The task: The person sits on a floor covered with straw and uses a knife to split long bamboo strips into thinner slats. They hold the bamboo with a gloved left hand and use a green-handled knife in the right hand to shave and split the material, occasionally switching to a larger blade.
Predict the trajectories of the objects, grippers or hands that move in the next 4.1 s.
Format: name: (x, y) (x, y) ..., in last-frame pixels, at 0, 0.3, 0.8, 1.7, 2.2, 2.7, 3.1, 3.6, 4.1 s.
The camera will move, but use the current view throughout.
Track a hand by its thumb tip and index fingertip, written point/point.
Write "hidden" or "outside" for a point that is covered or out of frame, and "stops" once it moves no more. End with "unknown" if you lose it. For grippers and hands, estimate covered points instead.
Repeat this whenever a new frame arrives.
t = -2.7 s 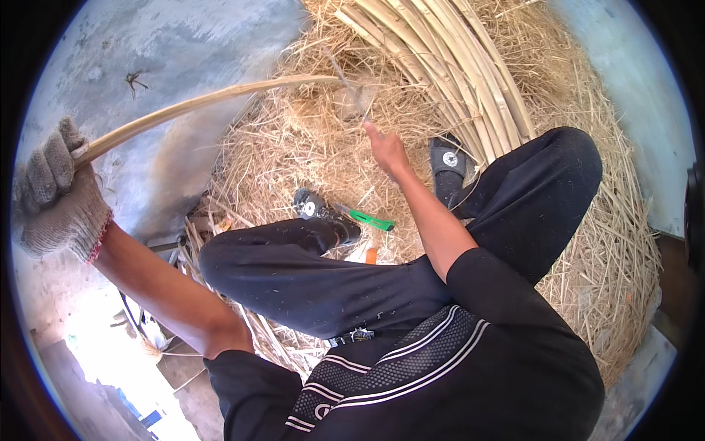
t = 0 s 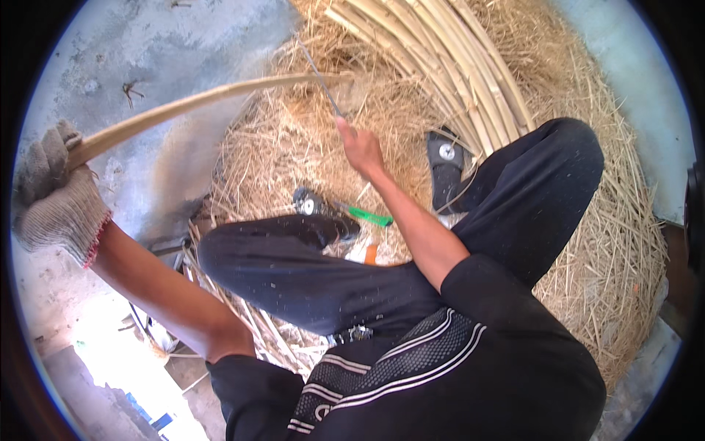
long bamboo strip: (209, 96) (207, 92) (200, 91) (216, 89) (198, 100) (174, 147) (160, 165) (166, 155) (182, 115)
large machete blade: (328, 97) (351, 97) (356, 99) (372, 109) (211, 109) (208, 130) (263, 105) (287, 106) (341, 99)
right hand: (342, 128)/(352, 158) (362, 121)/(367, 150) (363, 118)/(372, 139) (373, 123)/(378, 152) (252, 151)/(296, 182) (237, 172)/(288, 200) (282, 132)/(318, 179) (309, 144)/(337, 185) (349, 119)/(359, 156)

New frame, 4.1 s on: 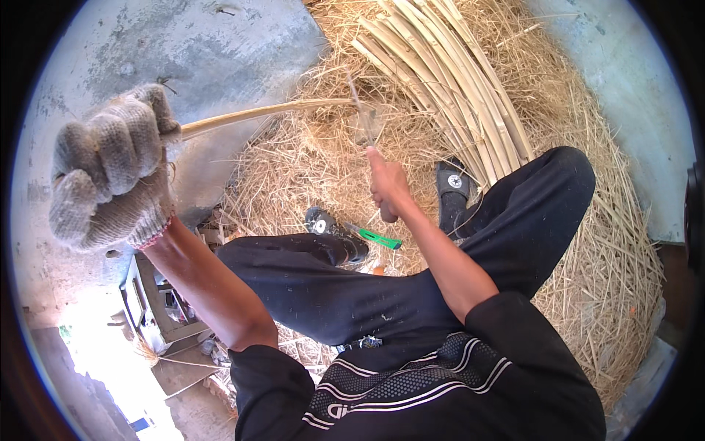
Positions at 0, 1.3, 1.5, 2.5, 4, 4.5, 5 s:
long bamboo strip: (264, 110) (261, 101) (263, 104) (289, 81) (285, 100) (314, 83) (292, 85)
large machete blade: (365, 127) (283, 112) (253, 119) (349, 117) (312, 138) (315, 117) (342, 125)
left hand: (78, 189)/(90, 196) (90, 88)/(93, 121) (88, 78)/(92, 110) (102, 31)/(124, 30) (130, 42)/(162, 34) (119, 56)/(152, 44) (107, 36)/(133, 29)
right hand: (370, 146)/(377, 179) (309, 159)/(347, 200) (305, 169)/(344, 213) (365, 160)/(384, 200) (340, 173)/(363, 226) (350, 165)/(370, 216) (364, 149)/(381, 187)

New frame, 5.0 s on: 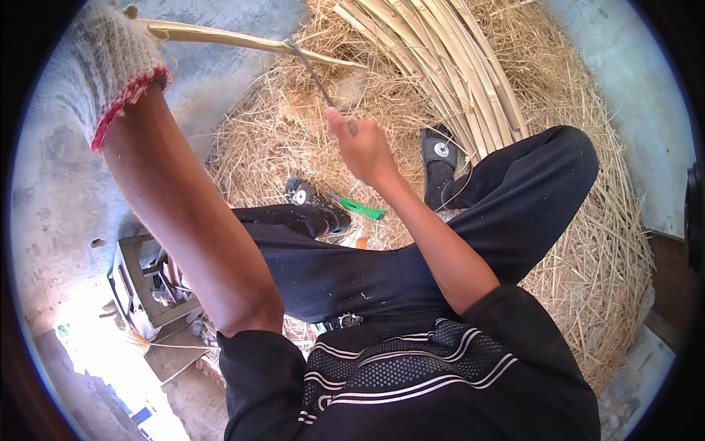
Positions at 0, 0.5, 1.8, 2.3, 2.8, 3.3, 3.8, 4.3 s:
long bamboo strip: (259, 43) (229, 32) (200, 101) (215, 108) (191, 140) (162, 155) (161, 216) (151, 227)
large machete blade: (319, 86) (319, 67) (405, 103) (420, 107) (411, 122) stops
green utility knife: (358, 208) (358, 208) (358, 208) (358, 208) (341, 202) (345, 169) (138, 329) (187, 361)
right hand: (342, 111)/(362, 151) (337, 112)/(352, 162) (408, 126)/(427, 130) (436, 130)/(451, 128) (369, 222)/(373, 215) (370, 181)/(376, 180) (294, 240)/(295, 209) (305, 260)/(310, 244)

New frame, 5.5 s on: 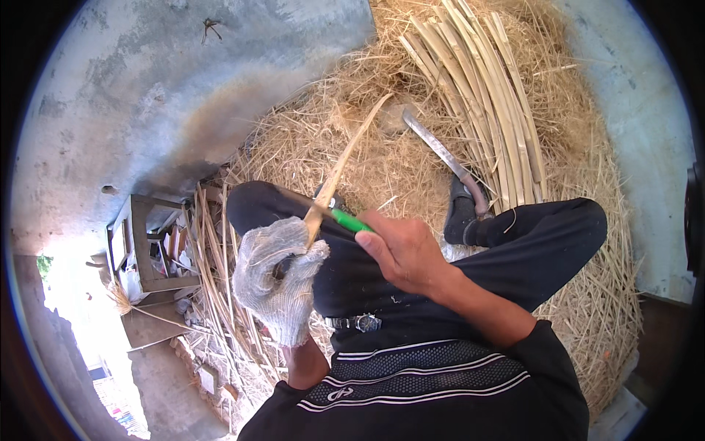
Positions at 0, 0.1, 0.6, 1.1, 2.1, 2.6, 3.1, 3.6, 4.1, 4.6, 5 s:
long bamboo strip: (340, 164) (338, 165) (337, 160) (337, 164) (336, 162) (327, 154) (325, 146) (316, 148) (324, 144) (328, 151) (330, 152)
green utility knife: (342, 217) (339, 220) (362, 206) (363, 207) (334, 208) (347, 171) (337, 164) (331, 166) (332, 157) (312, 188) (416, 163)
left hand: (326, 250)/(301, 235) (321, 243)/(298, 228) (318, 234)/(293, 217) (323, 239)/(297, 219) (324, 241)/(300, 222) (306, 224)/(283, 198) (285, 204)/(268, 182) (274, 204)/(255, 186) (268, 194)/(253, 192) (274, 205)/(255, 201) (271, 198)/(259, 199)
right hand: (357, 236)/(368, 229) (362, 235)/(361, 232) (462, 176)/(377, 168) (457, 179)/(369, 174) (355, 215)/(366, 225) (363, 183)/(371, 190) (342, 186)/(353, 193) (344, 181)/(355, 192) (332, 186)/(350, 193) (317, 203)/(336, 201) (397, 157)/(407, 162)

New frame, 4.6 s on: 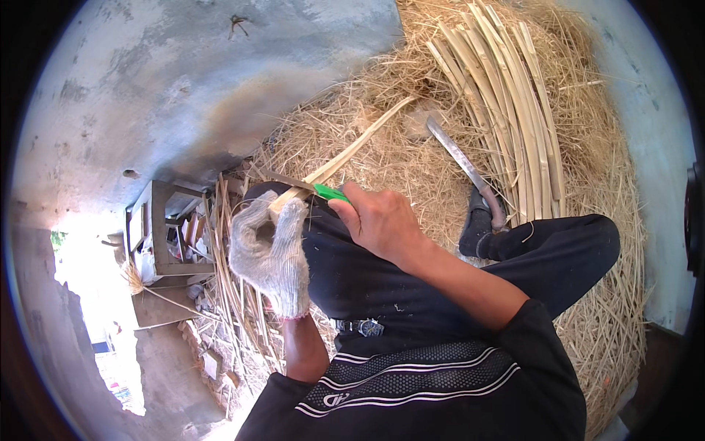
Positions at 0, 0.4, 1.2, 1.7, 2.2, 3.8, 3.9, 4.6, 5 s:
long bamboo strip: (344, 155) (345, 157) (339, 156) (354, 150) (351, 157) (356, 155) (355, 156) (354, 148) (361, 149)
green utility knife: (325, 192) (429, 166) (353, 170) (381, 165) (404, 160) (329, 206) (333, 203) (407, 144) (370, 177)
left hand: (288, 205)/(270, 199) (286, 198)/(274, 198) (302, 199)/(281, 188) (316, 198)/(292, 184) (305, 203)/(287, 190) (293, 194)/(278, 191) (296, 194)/(280, 191) (307, 191)/(284, 179) (311, 193)/(292, 182)
right hand: (331, 206)/(350, 204) (415, 164)/(425, 170) (360, 193)/(370, 185) (379, 177)/(388, 178) (393, 165)/(402, 167) (343, 221)/(359, 217) (340, 224)/(357, 219) (412, 158)/(420, 155) (373, 204)/(388, 198)

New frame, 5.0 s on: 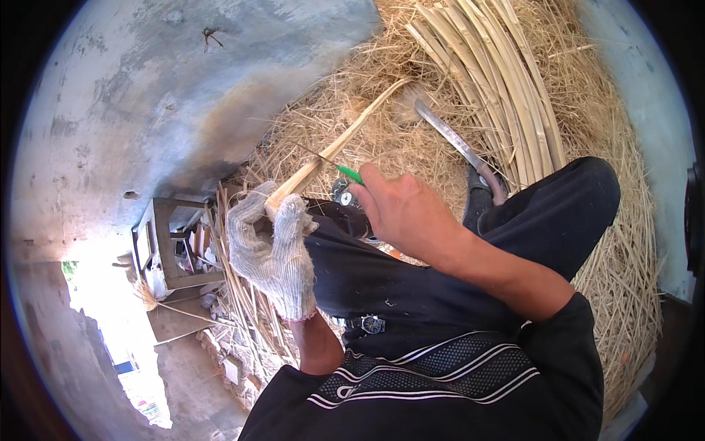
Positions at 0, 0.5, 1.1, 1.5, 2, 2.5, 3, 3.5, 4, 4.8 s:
long bamboo strip: (334, 147) (340, 150) (331, 146) (329, 151) (326, 149) (339, 142) (269, 161) (263, 191) (298, 188) (294, 171)
green utility knife: (349, 173) (324, 182) (348, 156) (393, 134) (360, 156) (389, 135) (359, 164) (327, 204) (331, 203) (358, 162)
left hand: (287, 198)/(268, 190) (283, 200)/(269, 195) (275, 202)/(260, 195) (291, 200)/(268, 190) (294, 209)/(278, 194) (308, 198)/(291, 185) (117, 312)/(119, 280) (217, 304)/(203, 261) (274, 266)/(252, 243) (245, 249)/(236, 226)
right hand: (355, 200)/(371, 193) (340, 202)/(356, 194) (359, 174)/(375, 170) (391, 139)/(403, 135) (366, 172)/(376, 164) (385, 149)/(395, 149) (357, 181)/(370, 175) (325, 225)/(341, 212) (332, 221)/(345, 211) (355, 177)/(368, 179)

